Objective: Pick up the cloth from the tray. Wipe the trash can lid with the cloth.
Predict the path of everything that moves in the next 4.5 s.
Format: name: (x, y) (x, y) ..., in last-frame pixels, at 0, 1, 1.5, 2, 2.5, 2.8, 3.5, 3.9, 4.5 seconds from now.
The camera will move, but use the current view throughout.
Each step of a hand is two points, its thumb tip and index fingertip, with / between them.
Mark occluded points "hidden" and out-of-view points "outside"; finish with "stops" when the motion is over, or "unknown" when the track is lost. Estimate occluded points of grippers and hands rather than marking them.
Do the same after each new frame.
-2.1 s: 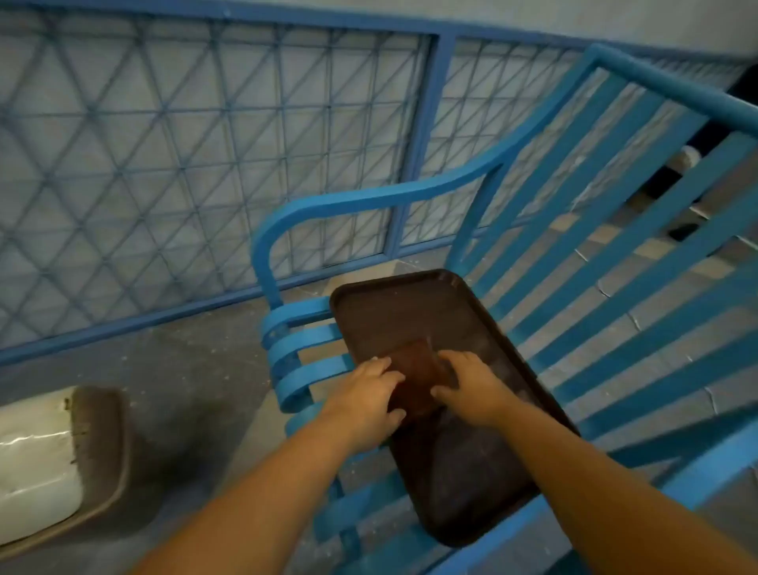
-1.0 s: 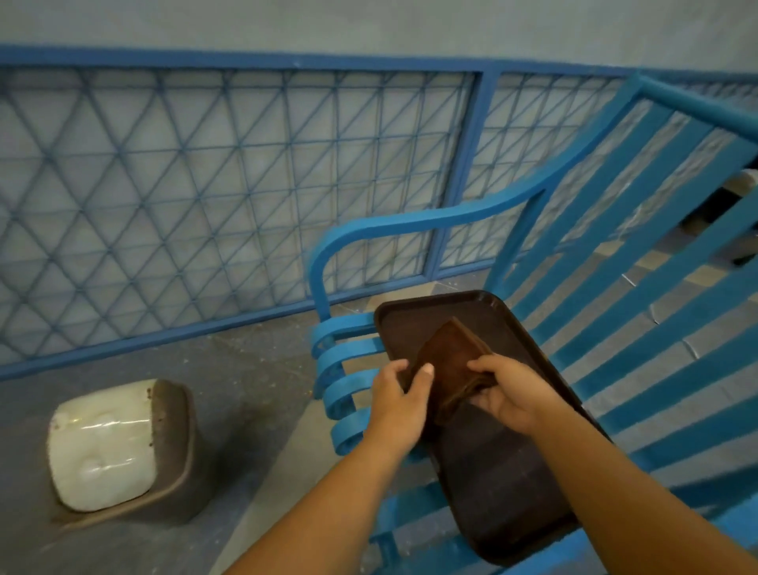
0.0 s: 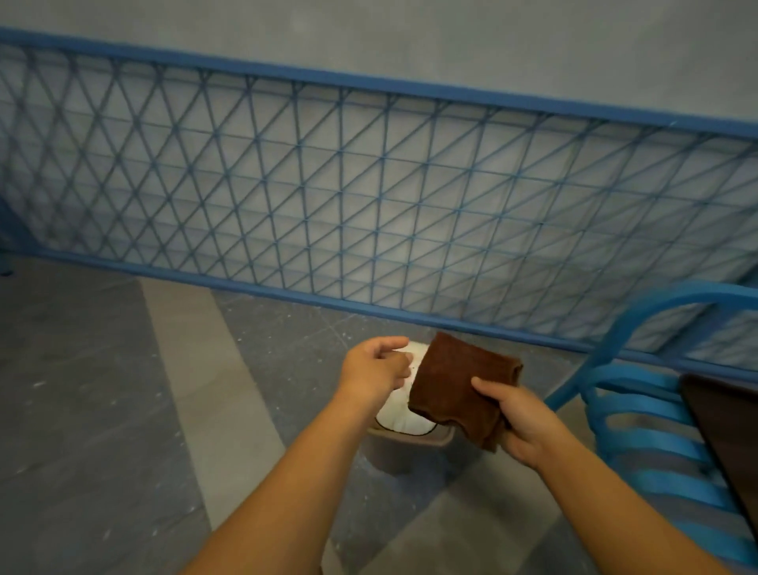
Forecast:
brown cloth: (462, 385) (480, 389) (458, 360) (454, 376) (464, 428) (461, 384) (453, 403) (475, 448) (459, 402)
brown trash can with white swing lid: (403, 409) (403, 409) (403, 409) (410, 394) (409, 394) (408, 394) (406, 393) (409, 387) (407, 386)
left hand: (409, 356)/(408, 342) (416, 382)/(402, 341) (429, 376)/(421, 338) (429, 375)/(421, 338) (429, 376)/(421, 338) (428, 375)/(420, 338) (426, 377)/(420, 339) (426, 374)/(430, 337) (450, 391)/(438, 337)
right hand: (467, 380)/(463, 372) (480, 381)/(482, 377) (455, 364)/(448, 365) (456, 396)/(453, 365) (470, 429)/(455, 428) (465, 385)/(454, 381) (463, 434)/(454, 392) (478, 434)/(471, 431) (467, 420)/(455, 395)

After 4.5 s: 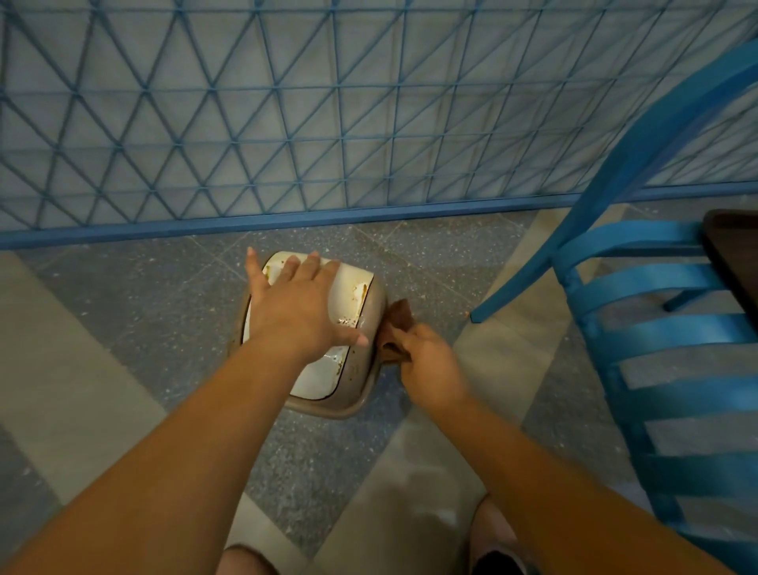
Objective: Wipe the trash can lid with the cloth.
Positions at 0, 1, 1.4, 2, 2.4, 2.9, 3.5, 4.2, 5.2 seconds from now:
brown cloth: (393, 332) (365, 406) (386, 339) (336, 440) (373, 382) (376, 365) (374, 379) (345, 381) (349, 452)
brown trash can with white swing lid: (313, 332) (303, 342) (300, 341) (301, 343) (304, 343) (306, 344) (308, 341) (309, 338) (301, 360)
left hand: (371, 332)/(338, 249) (349, 359)/(338, 266) (347, 359)/(337, 267) (348, 360)/(338, 268) (326, 371)/(336, 268) (331, 373)/(337, 267) (331, 376)/(334, 265) (317, 364)/(335, 264) (307, 389)/(345, 289)
right hand: (409, 356)/(386, 323) (371, 415)/(356, 394) (391, 353)/(386, 348) (338, 463)/(324, 436) (368, 369)/(367, 378) (381, 378)/(380, 351) (369, 386)/(368, 355) (342, 440)/(320, 376) (359, 430)/(368, 416)

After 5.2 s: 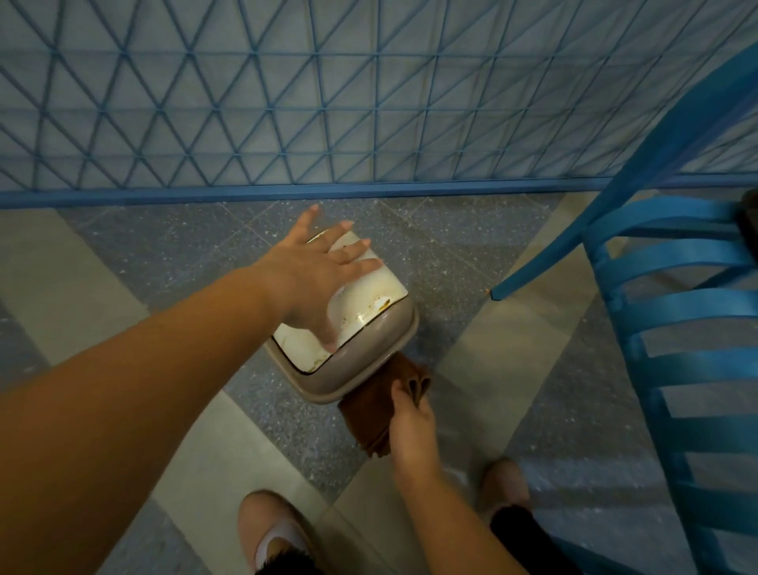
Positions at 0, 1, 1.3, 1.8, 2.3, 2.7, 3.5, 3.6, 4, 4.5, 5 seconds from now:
brown cloth: (379, 403) (392, 369) (347, 406) (395, 363) (413, 343) (386, 382) (362, 400) (364, 396) (376, 326) (322, 323) (352, 327)
brown trash can with white swing lid: (341, 314) (333, 314) (333, 314) (332, 314) (331, 313) (319, 312) (304, 313) (301, 313) (295, 315) (288, 306) (298, 306)
left hand: (347, 340)/(385, 250) (381, 326)/(389, 258) (381, 326)/(389, 259) (381, 326)/(388, 257) (383, 326)/(391, 255) (340, 342)/(279, 266) (341, 346)/(241, 340) (341, 346)/(240, 341) (268, 334)/(228, 332) (240, 341)/(251, 341) (288, 334)/(266, 326)
right hand: (390, 383)/(396, 373) (411, 335)/(407, 337) (362, 379)/(357, 378) (406, 339)/(400, 340) (418, 312)/(408, 325) (394, 350)/(388, 363) (372, 380)/(363, 382) (375, 369)/(367, 373) (380, 322)/(384, 312) (292, 375)/(266, 342) (359, 329)/(350, 299)

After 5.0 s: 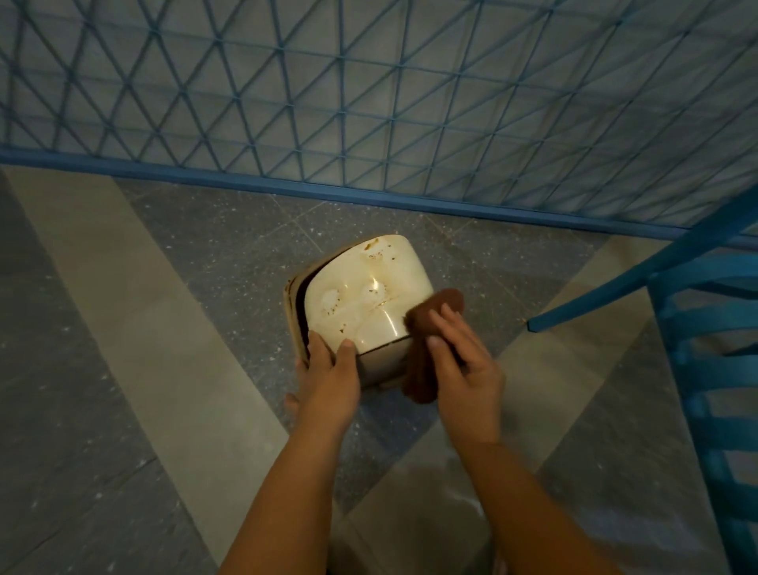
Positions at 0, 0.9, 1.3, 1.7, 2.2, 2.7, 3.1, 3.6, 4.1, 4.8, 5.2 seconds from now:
brown cloth: (425, 338) (432, 344) (423, 325) (407, 397) (392, 422) (413, 389) (388, 428) (406, 396) (397, 411) (423, 385) (401, 356)
left hand: (353, 334)/(323, 323) (382, 324)/(360, 274) (381, 326)/(363, 277) (398, 330)/(375, 283) (405, 342)/(383, 281) (404, 342)/(382, 281) (403, 341)/(382, 281) (404, 340)/(381, 281) (403, 343)/(381, 281) (402, 339)/(380, 281) (379, 314)/(389, 282)
right hand: (428, 341)/(431, 310) (446, 323)/(453, 311) (427, 302)/(418, 302) (423, 373)/(415, 363) (413, 393)/(418, 377) (421, 354)/(428, 347) (401, 388)/(402, 386) (419, 366)/(422, 358) (413, 382)/(410, 371) (428, 357)/(421, 364) (404, 351)/(412, 318)

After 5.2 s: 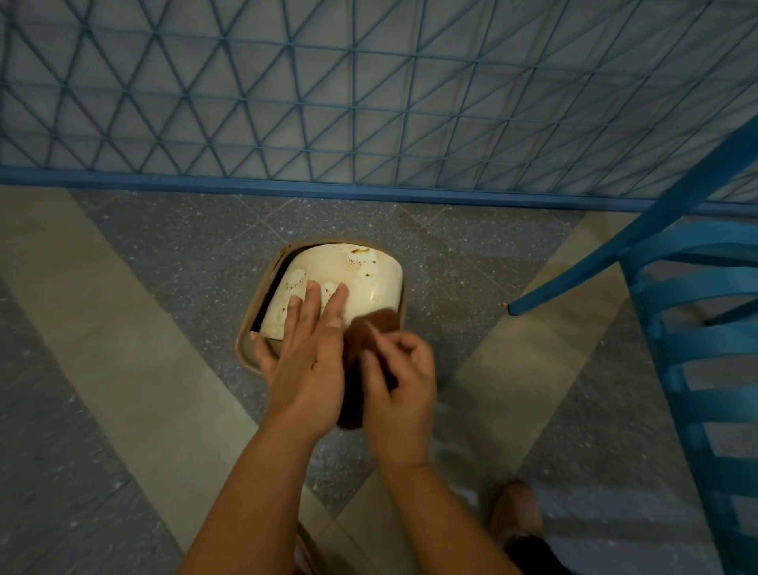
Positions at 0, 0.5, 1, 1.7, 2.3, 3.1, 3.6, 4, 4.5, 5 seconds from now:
brown cloth: (361, 356) (373, 368) (398, 329) (395, 395) (354, 427) (399, 352) (398, 358) (404, 366) (352, 364) (342, 323)
brown trash can with white swing lid: (324, 311) (325, 311) (326, 311) (317, 322) (315, 324) (314, 321) (314, 320) (323, 319) (309, 329) (307, 331)
left hand: (333, 313)/(347, 279) (336, 312)/(347, 279) (360, 324)/(341, 277) (356, 340)/(334, 274) (332, 324)/(331, 276) (335, 324)/(331, 273) (335, 324)/(332, 275) (336, 330)/(303, 259) (271, 314)/(262, 280) (276, 317)/(266, 282)
right hand: (365, 350)/(371, 314) (391, 353)/(392, 335) (408, 312)/(401, 306) (414, 362)/(416, 346) (366, 382)/(372, 385) (407, 307)/(413, 315) (406, 316)/(409, 322) (403, 323)/(398, 325) (355, 368)/(345, 348) (351, 287)/(350, 273)

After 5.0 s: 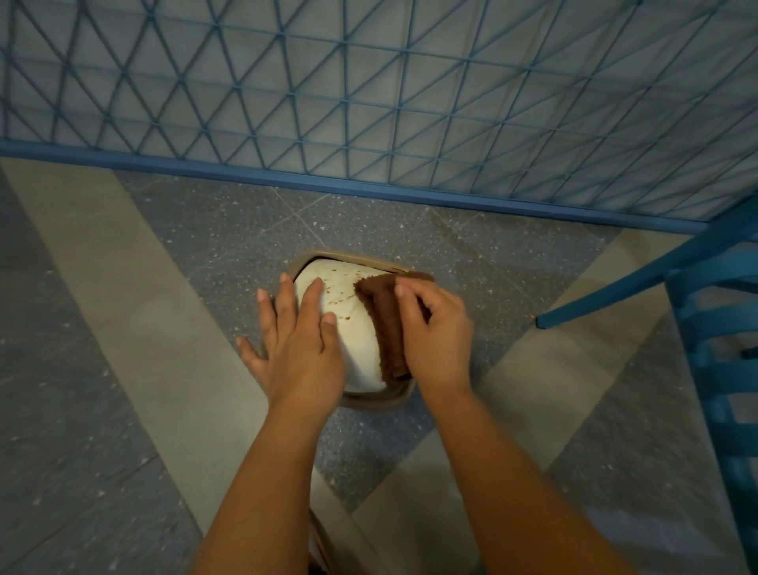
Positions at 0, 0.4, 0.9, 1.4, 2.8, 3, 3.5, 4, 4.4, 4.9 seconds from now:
brown cloth: (386, 322) (396, 336) (401, 413) (419, 381) (377, 465) (400, 430) (412, 451) (403, 447) (420, 387) (421, 387)
left hand: (323, 311)/(314, 275) (330, 311)/(327, 276) (331, 312)/(327, 275) (331, 312)/(328, 277) (404, 333)/(380, 286) (402, 331)/(380, 286) (403, 331)/(378, 285) (402, 331)/(380, 286) stops
right hand: (399, 287)/(397, 273) (401, 336)/(400, 311) (417, 390)/(422, 365) (428, 356)/(422, 343) (391, 411)/(386, 411) (420, 376)/(412, 377) (415, 386)/(406, 403) (413, 398)/(412, 398) (429, 337)/(429, 339) (431, 337)/(426, 341)

